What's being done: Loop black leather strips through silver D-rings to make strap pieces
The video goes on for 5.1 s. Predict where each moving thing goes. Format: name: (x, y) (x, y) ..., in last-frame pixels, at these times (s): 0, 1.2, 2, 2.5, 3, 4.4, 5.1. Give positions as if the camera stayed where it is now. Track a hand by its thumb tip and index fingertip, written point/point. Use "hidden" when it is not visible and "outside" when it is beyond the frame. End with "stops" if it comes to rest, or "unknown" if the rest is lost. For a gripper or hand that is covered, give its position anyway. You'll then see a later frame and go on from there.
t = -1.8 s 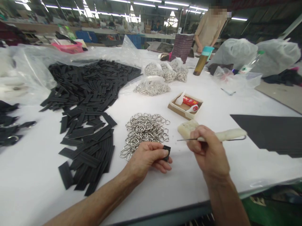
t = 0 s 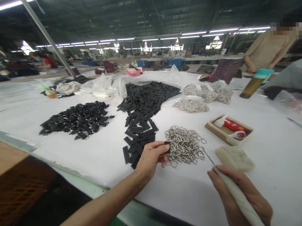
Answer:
awl with white wrapped handle: (234, 190) (239, 191) (196, 168) (210, 167) (209, 176) (205, 177) (213, 182)
folded black leather loop with D-ring: (167, 147) (109, 127) stops
black leather strip: (126, 154) hidden (178, 153) (179, 155) (187, 168) (184, 156) (194, 157)
silver D-ring: hidden hidden hidden (196, 158) (194, 155) (185, 153) (196, 160)
right hand: (209, 173)/(216, 168) (221, 174)/(218, 167) (199, 168)/(189, 165) (199, 159)/(200, 157) (200, 163)/(199, 157) (198, 171)/(192, 167) (201, 170)/(199, 168)

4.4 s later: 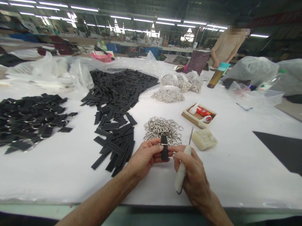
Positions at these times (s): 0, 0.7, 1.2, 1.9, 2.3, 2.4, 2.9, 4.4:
awl with white wrapped handle: (184, 164) (190, 167) (192, 156) (195, 155) (194, 153) (192, 152) (196, 153) (188, 152)
black leather strip: (164, 148) (173, 147) (175, 143) (175, 145) (174, 144) (174, 144) (176, 145) (173, 144)
silver D-ring: (165, 145) (175, 149) (177, 146) (177, 148) (176, 147) (176, 147) hidden hidden
left hand: (168, 146)/(167, 143) (178, 145)/(173, 146) (178, 146)/(181, 151) (179, 148)/(183, 148) (179, 147)/(183, 149) (179, 147)/(183, 150) (178, 149)/(179, 149) (178, 148)/(179, 150)
right hand: (178, 159)/(172, 158) (180, 158)/(178, 157) (180, 148)/(184, 146) (180, 148)/(187, 145) (179, 146)/(185, 143) (180, 146)/(185, 143) (181, 147)/(186, 144) (177, 146)/(180, 145)

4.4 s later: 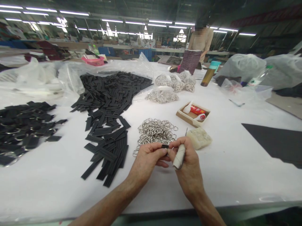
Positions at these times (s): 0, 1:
awl with white wrapped handle: (180, 154) (241, 160)
right hand: (170, 149)/(173, 147) (218, 144)/(215, 146)

